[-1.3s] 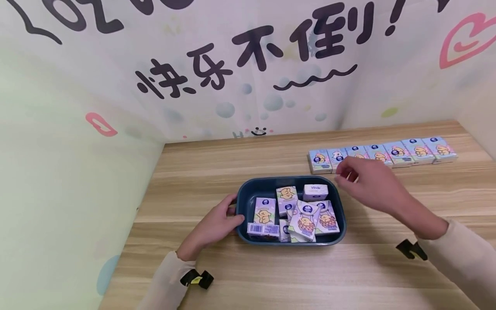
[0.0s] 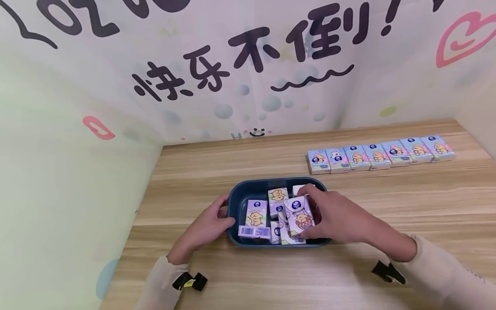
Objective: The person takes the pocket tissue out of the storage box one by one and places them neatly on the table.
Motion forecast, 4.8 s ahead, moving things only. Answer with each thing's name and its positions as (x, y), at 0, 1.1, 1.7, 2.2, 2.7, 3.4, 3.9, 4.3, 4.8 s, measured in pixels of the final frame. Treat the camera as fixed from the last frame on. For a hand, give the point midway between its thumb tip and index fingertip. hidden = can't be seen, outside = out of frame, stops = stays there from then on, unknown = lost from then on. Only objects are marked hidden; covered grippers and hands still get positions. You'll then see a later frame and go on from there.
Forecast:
purple tissue pack with basket cartoon: (299, 215) (337, 182) (328, 189) (326, 188) (326, 188) (323, 184) stops
right hand: (296, 215) (339, 173) (329, 180) (330, 184) (330, 183) (315, 199) (309, 216) stops

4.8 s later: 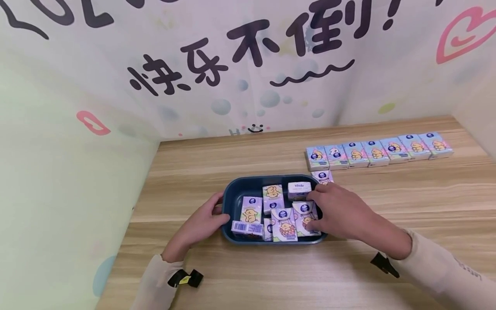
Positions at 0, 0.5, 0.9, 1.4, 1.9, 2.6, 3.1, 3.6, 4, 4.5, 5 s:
purple tissue pack with basket cartoon: (306, 218) (305, 218) (304, 218) (306, 212) (315, 197) (344, 178) stops
right hand: (305, 214) (304, 213) (303, 211) (306, 208) (316, 192) (344, 172) (351, 169) (347, 172) (346, 176) (346, 177) (349, 173)

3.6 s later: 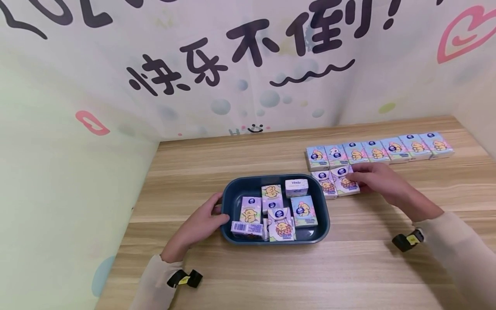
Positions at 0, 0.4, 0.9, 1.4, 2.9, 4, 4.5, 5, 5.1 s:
purple tissue pack with yellow puppy: (297, 188) (297, 188) (297, 188) (297, 188) (293, 191) (297, 185) (316, 182) (342, 178) (348, 178)
right hand: (347, 172) (346, 176) (346, 178) (349, 173) (297, 190) (299, 185) (317, 175) (347, 170) (352, 168)

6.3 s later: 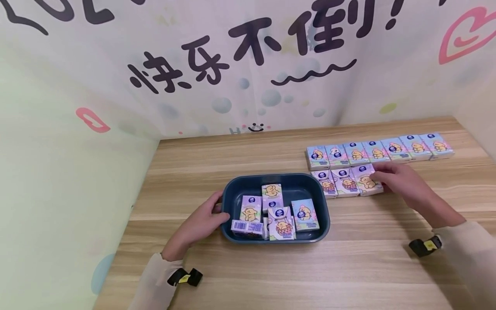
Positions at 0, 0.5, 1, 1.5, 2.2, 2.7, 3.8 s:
right hand: (370, 170) (369, 173) (370, 173) (332, 186) (287, 212) (278, 220) (278, 217)

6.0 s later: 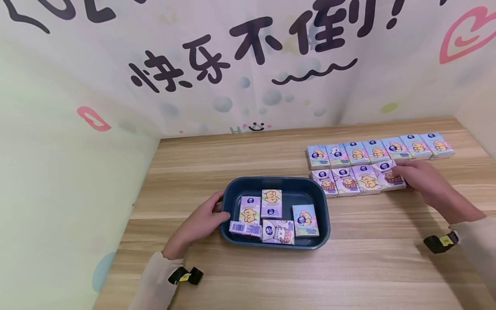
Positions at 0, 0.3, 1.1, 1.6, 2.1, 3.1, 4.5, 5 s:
purple tissue pack with white cartoon animal: (278, 232) (278, 232) (278, 232) (278, 232) (273, 233) (283, 220) (412, 170) (409, 173)
right hand: (393, 165) (392, 169) (331, 187) (287, 217) (277, 232) (281, 212) (421, 162) (416, 168)

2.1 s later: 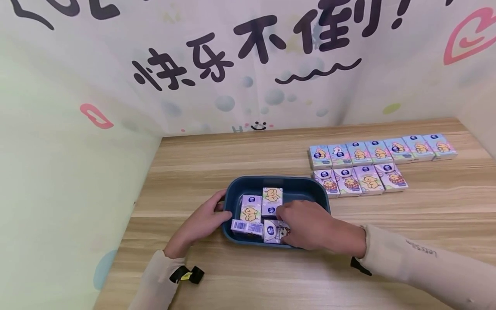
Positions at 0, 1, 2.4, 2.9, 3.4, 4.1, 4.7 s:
purple tissue pack with white cartoon animal: (277, 232) (285, 219) (415, 171) (411, 174) stops
right hand: (279, 232) (283, 212) (424, 164) (419, 169) (330, 173) (271, 203) (268, 206)

